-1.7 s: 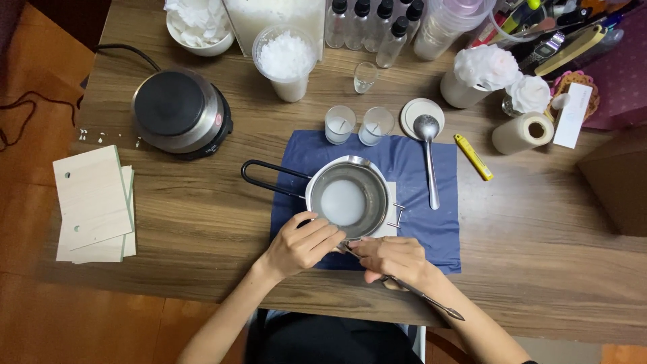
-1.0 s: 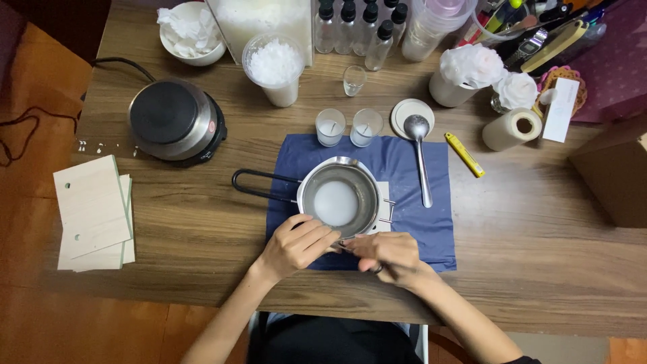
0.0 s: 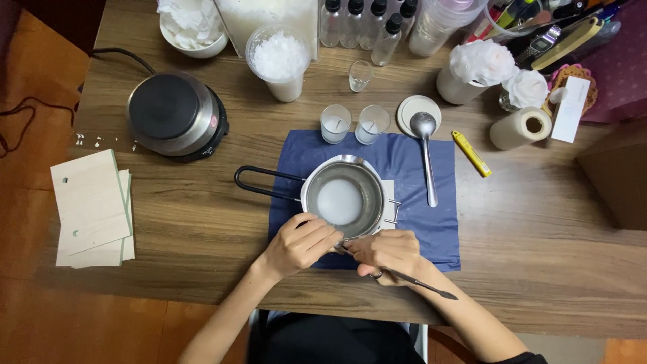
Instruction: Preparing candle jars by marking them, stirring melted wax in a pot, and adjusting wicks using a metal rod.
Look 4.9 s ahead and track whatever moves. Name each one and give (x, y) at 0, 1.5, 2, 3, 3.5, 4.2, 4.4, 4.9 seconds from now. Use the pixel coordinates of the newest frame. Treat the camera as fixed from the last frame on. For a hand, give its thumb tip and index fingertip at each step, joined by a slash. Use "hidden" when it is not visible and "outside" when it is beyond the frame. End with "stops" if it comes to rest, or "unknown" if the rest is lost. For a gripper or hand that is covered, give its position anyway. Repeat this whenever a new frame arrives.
thin metal stirring rod: (399, 275) (374, 253) (367, 253) (360, 258) (353, 256) (373, 227) (378, 228) (387, 219)
left hand: (342, 246)/(341, 236) (337, 248)/(339, 245) (334, 231)/(334, 236) (330, 234)/(330, 234) (329, 232)/(330, 234) (341, 259)/(336, 234) (338, 232)/(341, 225) (357, 221)/(359, 222)
right hand: (359, 273)/(356, 264) (346, 252)/(350, 241) (338, 256)/(345, 244) (349, 241)/(357, 250) (341, 241)/(353, 250) (351, 228)/(361, 232) (349, 223)/(358, 230) (356, 221)/(361, 223)

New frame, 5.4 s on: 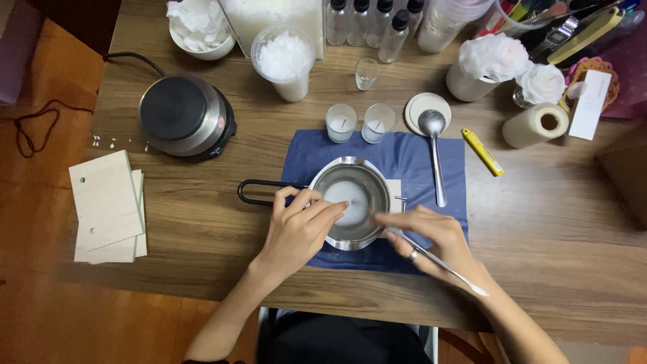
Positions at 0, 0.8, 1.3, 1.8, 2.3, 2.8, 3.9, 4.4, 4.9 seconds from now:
steel melting pot with black handle: (349, 202) (351, 196) (358, 190) stops
thin metal stirring rod: (430, 256) (419, 261) (415, 294) (398, 302) (398, 305) (396, 304) (402, 301) (415, 294) (409, 255)
left hand: (334, 210)/(346, 208) (357, 238)/(346, 235) (364, 236)/(351, 228) (362, 242)/(352, 229) (362, 243)/(351, 230) (360, 232)/(350, 231) (360, 232)/(348, 233) (358, 224)/(349, 231) (360, 226)/(347, 232)
right hand: (387, 235)/(374, 218) (372, 256)/(368, 257) (369, 262)/(373, 259) (364, 264)/(368, 263) (364, 261)/(367, 263) (365, 263)/(367, 262) (366, 259)/(368, 260) (368, 256)/(367, 248) (377, 240)/(369, 235)

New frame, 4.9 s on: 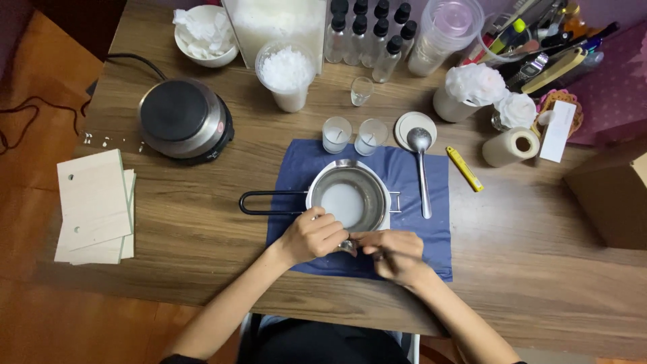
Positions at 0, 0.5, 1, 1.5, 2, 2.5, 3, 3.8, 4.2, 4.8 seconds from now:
thin metal stirring rod: (396, 262) (389, 298) (397, 300) (414, 240) (408, 241) (398, 247) (402, 264) (382, 306) (387, 306) (366, 309)
left hand: (351, 233)/(338, 239) (352, 240)/(337, 239) (347, 231)/(336, 240) (348, 231)/(335, 241) (344, 230)/(332, 241) (344, 230)/(334, 241) (353, 250)/(344, 238) (344, 233)/(329, 244) (349, 252)/(331, 243) (352, 249)/(332, 243)
right hand: (367, 247)/(359, 242) (359, 260)/(360, 262) (357, 259)/(359, 260) (371, 240)/(369, 240) (364, 242)/(361, 245) (357, 244)/(359, 250) (373, 261)/(369, 257) (355, 271)/(358, 275) (358, 271)/(359, 274) (352, 270)/(355, 276)

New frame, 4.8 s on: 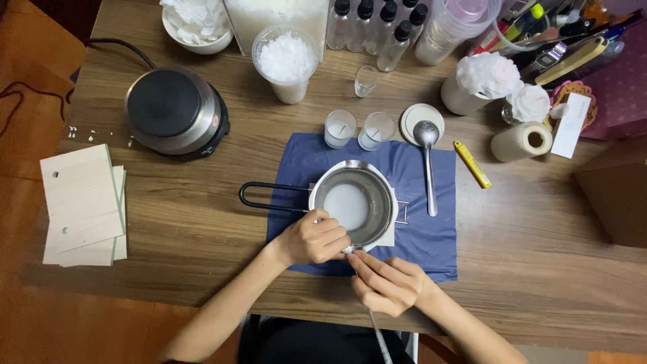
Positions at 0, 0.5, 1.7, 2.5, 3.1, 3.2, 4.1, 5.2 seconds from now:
thin metal stirring rod: (372, 317) (355, 319) (464, 226) (445, 231) (413, 256) (417, 256) (408, 255) (413, 259)
left hand: (356, 253)/(335, 244) (355, 248)/(333, 246) (359, 253)/(350, 250) (328, 251)/(352, 192) (198, 163)/(170, 177) (217, 160)/(149, 154) (215, 157)/(115, 134) (217, 159)/(111, 138)
right hand: (357, 276)/(360, 282) (350, 275)/(355, 284) (418, 221)/(405, 217) (403, 233)/(399, 221) (398, 218)/(395, 215) (396, 223)/(391, 220) (387, 229)/(378, 223) (387, 229)/(377, 222)

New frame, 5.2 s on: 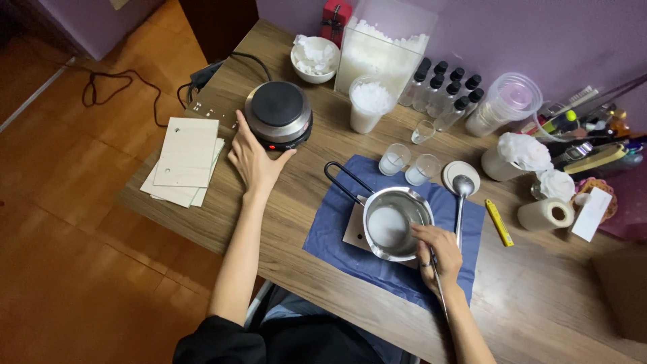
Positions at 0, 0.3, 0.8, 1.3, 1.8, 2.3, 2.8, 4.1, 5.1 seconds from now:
steel melting pot with black handle: (397, 222) (397, 222) (391, 226) (276, 81) (277, 87) stops
thin metal stirring rod: (435, 273) (443, 260) (458, 270) (443, 261) (437, 260) (449, 256) (425, 222) (422, 216) (421, 222)
left hand: (292, 155)/(234, 113) (330, 183)/(336, 157) (351, 207)/(356, 195) (232, 98)/(235, 91) (240, 108)/(235, 95) (382, 185)/(391, 180) (393, 192)/(399, 198) (367, 162)/(376, 156) (411, 183)/(415, 182)
right hand: (419, 241)/(411, 235) (432, 246)/(427, 234) (452, 245)/(447, 234) (439, 234)/(435, 231) (438, 235)/(428, 237) (437, 228)/(435, 227) (441, 225)/(437, 222) (428, 222)/(420, 223) (430, 230)/(422, 229)

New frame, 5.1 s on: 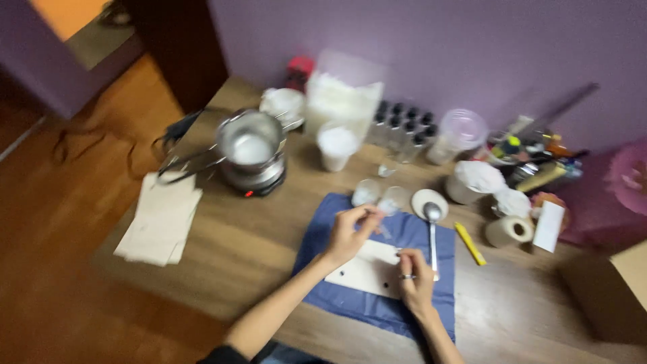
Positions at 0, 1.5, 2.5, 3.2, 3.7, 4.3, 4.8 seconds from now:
left hand: (379, 216)/(384, 214) (257, 131)/(260, 132) (366, 214)/(369, 213) (364, 217)/(368, 214) (367, 220)/(370, 217) (364, 222)/(369, 220) (363, 223)/(365, 223)

